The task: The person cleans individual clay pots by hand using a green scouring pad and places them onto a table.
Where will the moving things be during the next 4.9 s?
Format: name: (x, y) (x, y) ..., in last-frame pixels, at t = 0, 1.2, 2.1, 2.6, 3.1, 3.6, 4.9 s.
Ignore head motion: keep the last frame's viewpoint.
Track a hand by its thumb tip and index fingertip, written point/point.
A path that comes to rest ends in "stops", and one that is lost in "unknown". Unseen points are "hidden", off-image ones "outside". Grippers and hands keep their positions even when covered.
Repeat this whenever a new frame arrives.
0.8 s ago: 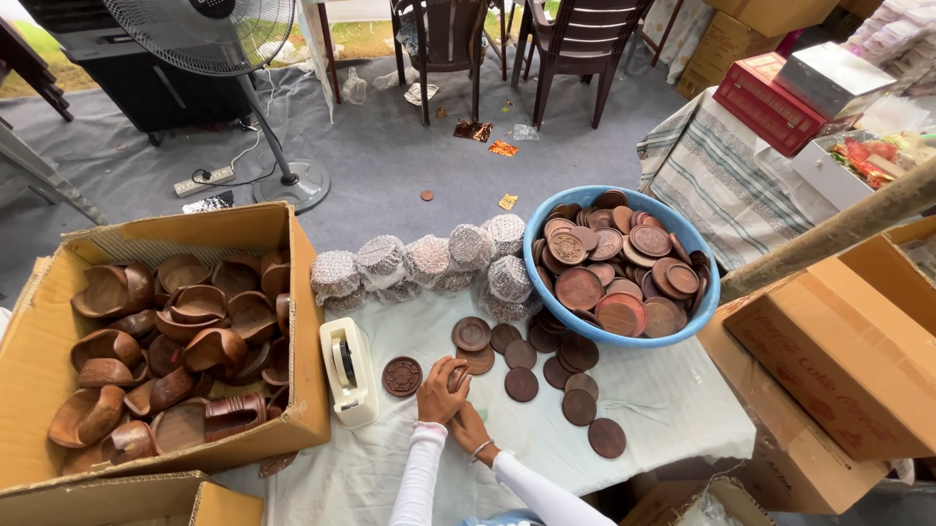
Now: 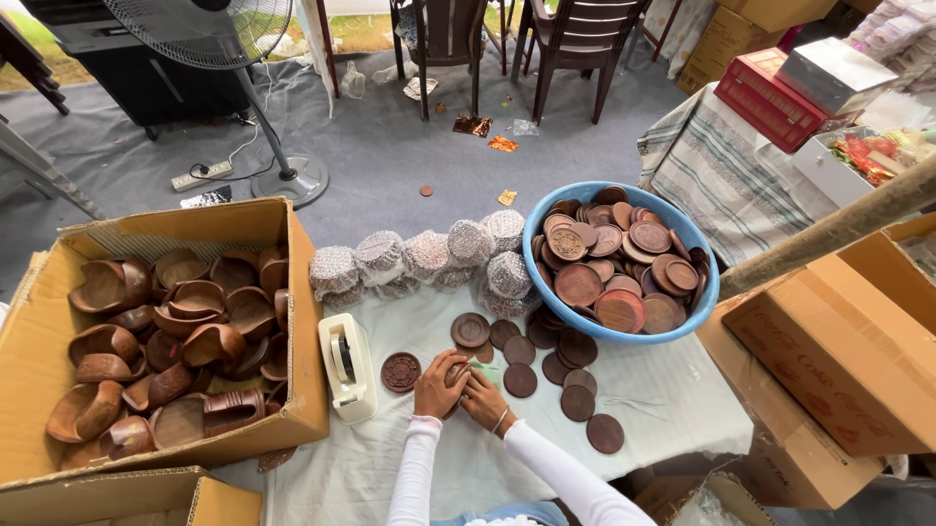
green scouring pad: (481, 371) (471, 372) (470, 368) (448, 417) (454, 390) (472, 370) hidden
left hand: (465, 371)/(461, 357) (460, 373)/(458, 355) (450, 374)/(449, 359) (445, 376)/(446, 357) (434, 378)/(445, 357) (443, 377)/(451, 356) (465, 371)/(460, 359)
right hand: (461, 401)/(455, 394) (463, 405)/(453, 394) (464, 395)/(456, 383) (447, 414)/(438, 407) (466, 398)/(462, 392) (463, 397)/(458, 384) (460, 404)/(453, 395)

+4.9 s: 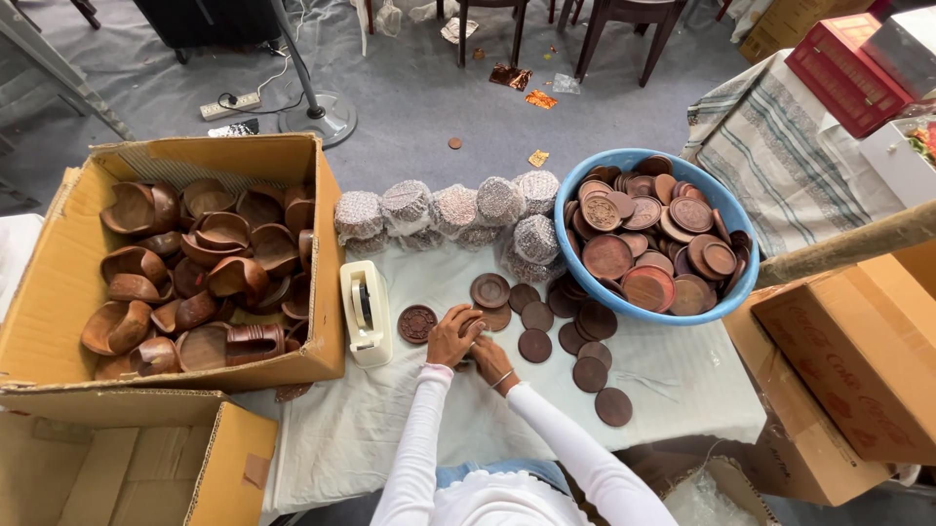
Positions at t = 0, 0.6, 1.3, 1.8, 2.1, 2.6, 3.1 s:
green scouring pad: hidden (477, 350) hidden hidden hidden (474, 355) (476, 390)
left hand: (482, 324)/(478, 312) (485, 325)/(481, 312) (490, 324)/(485, 314) (489, 324)/(485, 314) (490, 322)/(486, 313) (485, 320)/(480, 311) (458, 312)/(452, 298)
right hand: (473, 356)/(467, 347) (466, 362)/(464, 350) (481, 348)/(476, 344) (464, 355)/(467, 341) (480, 350)/(474, 342) (463, 357)/(464, 340) (484, 382)/(479, 371)

